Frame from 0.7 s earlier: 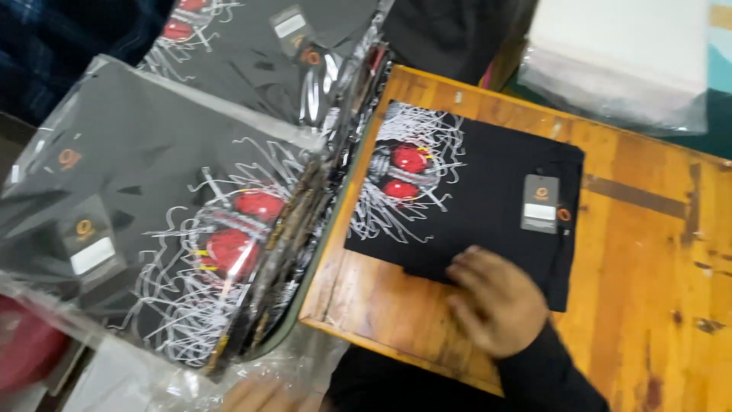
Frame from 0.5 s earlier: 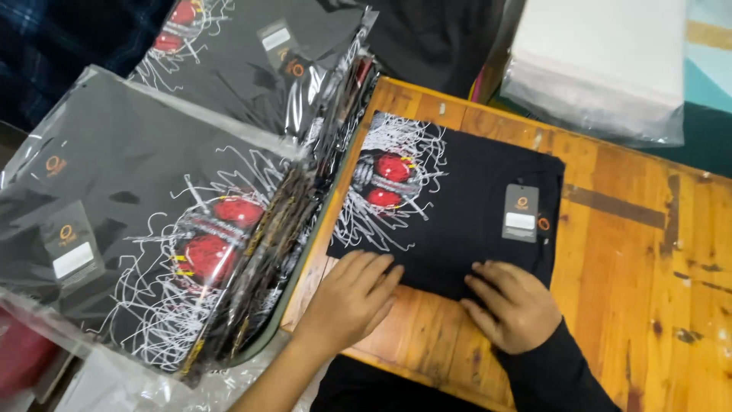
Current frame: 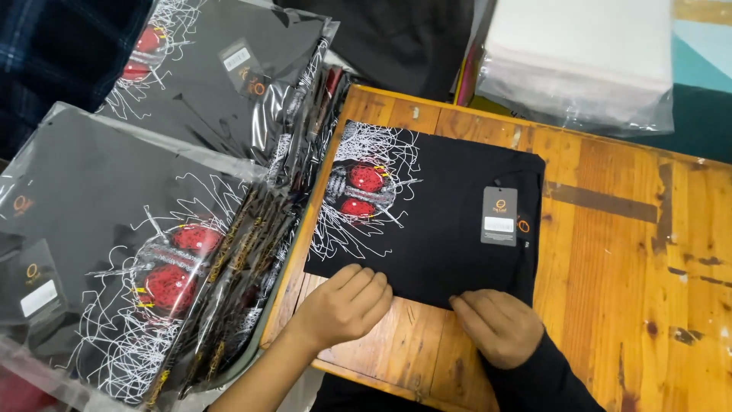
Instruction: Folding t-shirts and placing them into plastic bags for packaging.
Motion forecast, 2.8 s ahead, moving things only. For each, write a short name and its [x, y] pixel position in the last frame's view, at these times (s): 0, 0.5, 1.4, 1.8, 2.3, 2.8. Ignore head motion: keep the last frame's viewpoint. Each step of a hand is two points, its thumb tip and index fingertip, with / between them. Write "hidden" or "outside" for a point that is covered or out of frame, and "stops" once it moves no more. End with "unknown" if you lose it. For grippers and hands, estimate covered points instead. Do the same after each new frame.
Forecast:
folded black t-shirt with red and white print: [428, 217] [429, 219] [428, 217] [430, 219] [456, 287] [459, 288]
left hand: [385, 282]/[389, 284] [352, 274]/[375, 252] [367, 291]/[369, 277] [376, 261]/[377, 217] [392, 288]/[383, 242] [399, 234]/[392, 191]
right hand: [459, 305]/[457, 301] [467, 316]/[467, 287] [480, 321]/[477, 300] [462, 281]/[473, 232] [545, 322]/[558, 266] [532, 224]/[541, 186]

